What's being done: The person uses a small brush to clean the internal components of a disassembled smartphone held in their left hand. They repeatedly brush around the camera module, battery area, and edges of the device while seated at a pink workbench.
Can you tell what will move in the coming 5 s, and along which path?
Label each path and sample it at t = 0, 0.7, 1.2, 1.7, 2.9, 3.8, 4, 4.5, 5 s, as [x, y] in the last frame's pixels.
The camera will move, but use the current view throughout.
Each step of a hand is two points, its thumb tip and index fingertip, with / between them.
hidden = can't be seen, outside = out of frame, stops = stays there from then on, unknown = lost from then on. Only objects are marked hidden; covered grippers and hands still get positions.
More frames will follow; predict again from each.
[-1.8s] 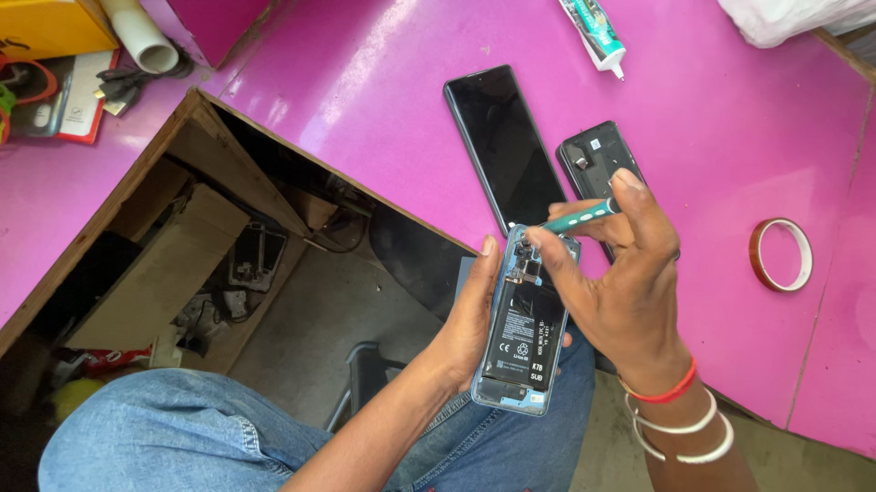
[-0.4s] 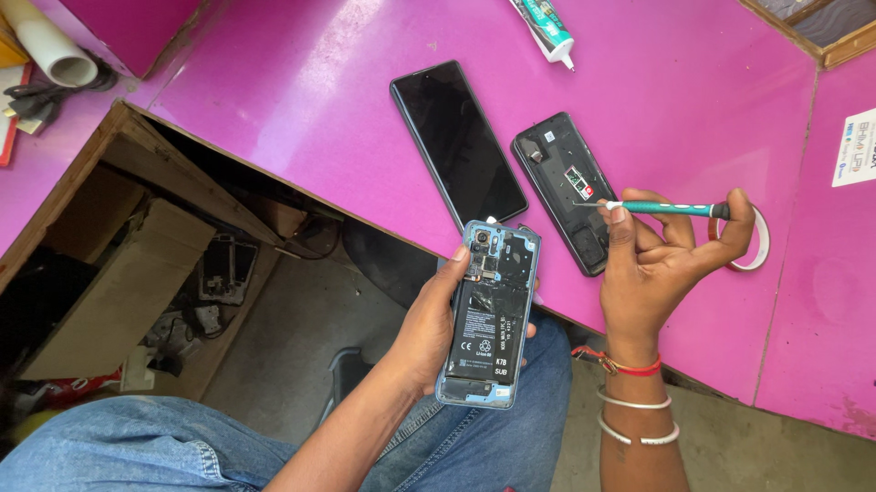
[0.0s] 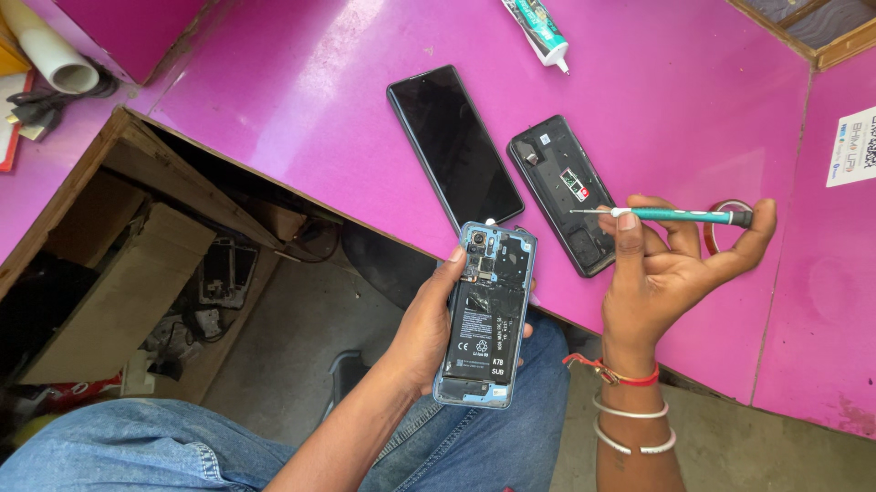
opened blue smartphone with exposed battery: [485, 316] [456, 296] [477, 309] [474, 310] [473, 310] [468, 307] [471, 307] [456, 297] [473, 316]
teal precision screwdriver: [665, 215] [666, 246] [602, 240] [578, 237] [538, 225] [526, 238] [563, 235] [570, 286] [560, 312]
rectangular camera lens cover: hidden [526, 256] hidden hidden hidden hidden hidden [532, 260] [505, 263]
left hand: [452, 247]/[516, 272] [417, 234]/[482, 255] [442, 242]/[501, 265] [441, 243]/[498, 263] [444, 243]/[498, 268] [440, 238]/[498, 259] [437, 242]/[494, 256] [411, 231]/[487, 250] [441, 240]/[514, 268]
right hand: [628, 214]/[759, 208] [625, 244]/[758, 236] [567, 247]/[696, 226] [541, 244]/[659, 218] [506, 236]/[577, 177] [505, 254]/[576, 204] [544, 251]/[645, 221] [527, 284]/[632, 212] [506, 293]/[639, 212]

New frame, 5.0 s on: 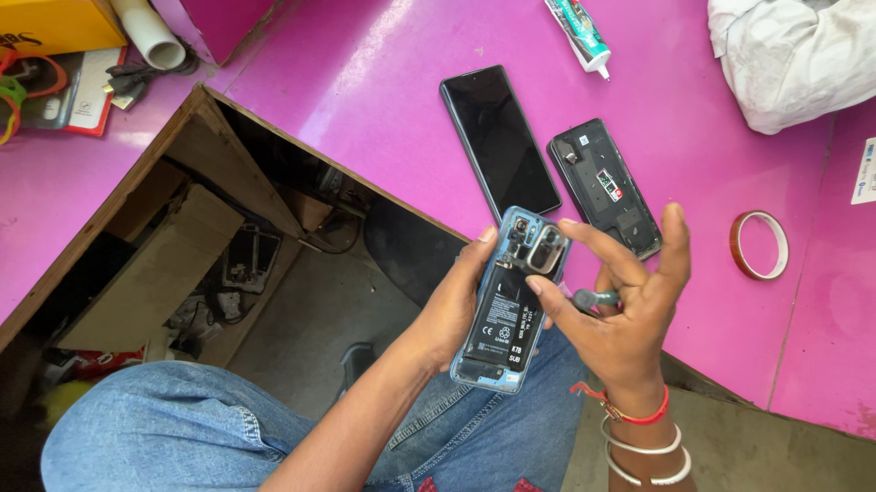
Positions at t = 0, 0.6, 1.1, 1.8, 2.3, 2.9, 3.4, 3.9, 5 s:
opened blue smartphone with exposed battery: [509, 301] [520, 312] [528, 314] [535, 322] [532, 321] [534, 322] [536, 323] stops
teal precision screwdriver: [594, 299] [592, 298] [651, 322] [639, 333] [607, 313] [667, 347] [656, 351] [666, 360] [607, 342]
rectangular camera lens cover: [546, 250] [539, 251] [538, 250] [546, 260] [554, 271] [614, 290] [603, 293] [612, 298] [564, 281]
left hand: [485, 226]/[550, 259] [499, 239]/[558, 272] [507, 242]/[566, 273] [520, 256]/[569, 280] [529, 271]/[568, 265] [521, 265]/[571, 264] [521, 270]/[569, 267] [514, 274]/[566, 266] [534, 285]/[572, 273]
right hand: [541, 282]/[678, 208] [534, 287]/[656, 204] [576, 297]/[721, 232] [557, 315]/[633, 251] [547, 305]/[585, 248] [597, 316]/[654, 271] [589, 321]/[643, 274] [592, 323]/[654, 277] [549, 309]/[600, 259]

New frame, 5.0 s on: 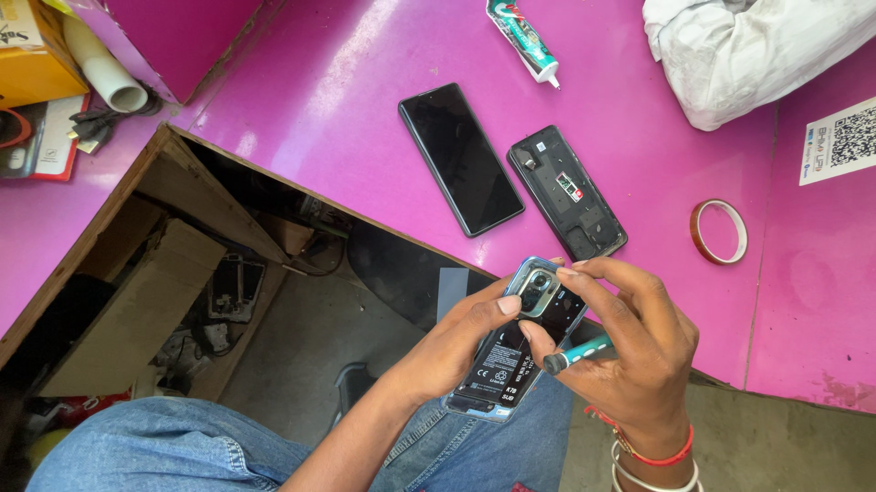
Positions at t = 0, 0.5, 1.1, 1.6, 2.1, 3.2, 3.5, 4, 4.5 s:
opened blue smartphone with exposed battery: [517, 340] [524, 349] [533, 362] [536, 372] [546, 371] [577, 414] [567, 426] [571, 442] [568, 451]
teal precision screwdriver: [580, 353] [633, 295] [615, 300] [616, 304] [634, 320] [660, 388] [671, 375] [659, 349] [663, 364]
rectangular camera lens cover: [537, 292] [549, 303] [557, 325] [559, 335] [561, 334] [583, 395] [593, 392] [595, 381] [593, 391]
left hand: [508, 298]/[545, 281] [526, 305]/[563, 307] [549, 328]/[553, 345] [552, 337]/[551, 355] [545, 335]/[557, 347] [575, 406]/[558, 409] [582, 407]/[561, 417] [578, 420]/[579, 425] [581, 420]/[553, 440]
right hand: [523, 322]/[567, 270] [570, 294]/[578, 259] [568, 317]/[564, 301] [569, 329]/[564, 308] [582, 343]/[578, 310] [591, 395]/[597, 365] [611, 381]/[605, 356] [612, 363]/[597, 344] [614, 376]/[604, 351]

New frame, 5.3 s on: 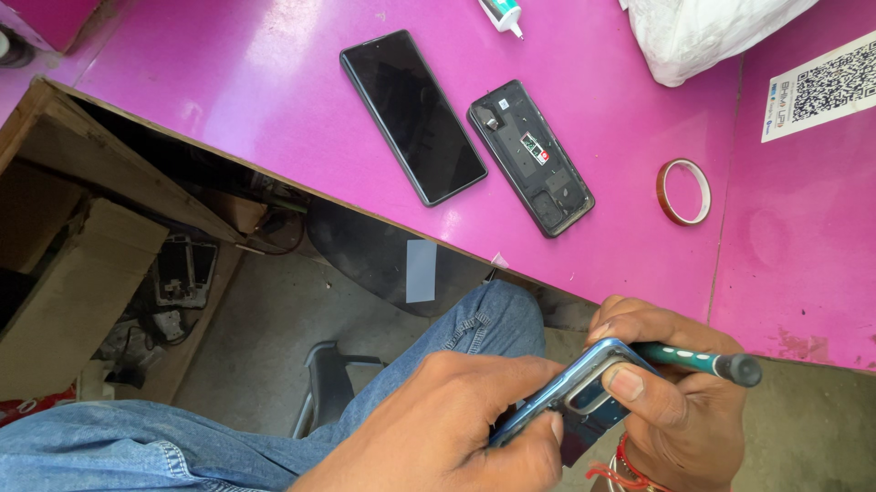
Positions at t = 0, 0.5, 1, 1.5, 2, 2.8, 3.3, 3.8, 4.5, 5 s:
opened blue smartphone with exposed battery: [561, 417] [545, 400] [466, 293] stops
teal precision screwdriver: [684, 359] [636, 324] [635, 168] [623, 160] [624, 168] [563, 184] [560, 186] [544, 215] [559, 187] [528, 169]
rectangular camera lens cover: [597, 387] [562, 350] [460, 222] stops
left hand: [555, 432]/[546, 431] [552, 379]/[524, 391] [466, 236]/[475, 240] [465, 233]/[472, 235] [468, 234]/[478, 236] stops
right hand: [622, 380]/[609, 343] [580, 338]/[572, 307] [609, 159]/[633, 142] [597, 162]/[693, 142] [602, 169]/[703, 157] [546, 192]/[638, 157] [537, 196]/[637, 161] [513, 215]/[564, 155] [523, 185]/[631, 159] [518, 188]/[582, 126]

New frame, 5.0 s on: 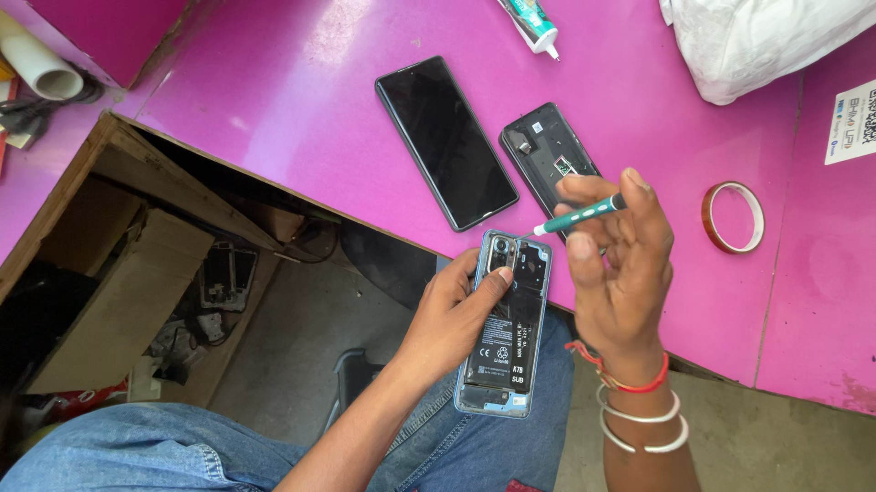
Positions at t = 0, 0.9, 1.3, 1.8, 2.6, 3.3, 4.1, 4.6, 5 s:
teal precision screwdriver: [575, 217] [573, 206] [580, 205] [582, 213] [669, 182] [633, 171] [584, 202] stops
left hand: [507, 269]/[519, 266] [506, 270]/[516, 265] [506, 270]/[517, 265] [507, 270]/[515, 265] [508, 268]/[521, 267] [510, 270]/[523, 267] [523, 294]/[522, 264] stops
right hand: [563, 232]/[635, 183] [541, 232]/[622, 158] [553, 239]/[634, 159] [543, 239]/[634, 172] [629, 189]/[750, 168] [598, 182]/[700, 148] [548, 217]/[649, 169] stops

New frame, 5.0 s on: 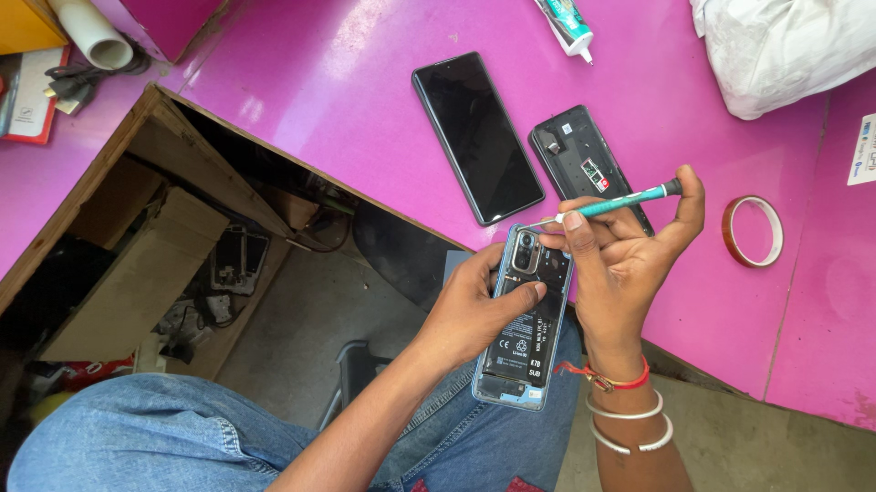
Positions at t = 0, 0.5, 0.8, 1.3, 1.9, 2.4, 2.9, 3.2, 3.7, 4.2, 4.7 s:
teal precision screwdriver: [608, 205] [608, 206] [609, 208] [578, 209] [580, 199] [586, 200] [575, 197] [685, 191] [685, 180] [684, 177] [698, 178]
right hand: [573, 215]/[678, 176] [573, 216]/[677, 177] [572, 218]/[679, 180] [552, 235]/[629, 184] [552, 219]/[634, 158] [548, 218]/[632, 154] [543, 213]/[627, 146] [638, 197]/[771, 175] [651, 186]/[755, 167] [650, 184]/[756, 167] [660, 184]/[779, 172]

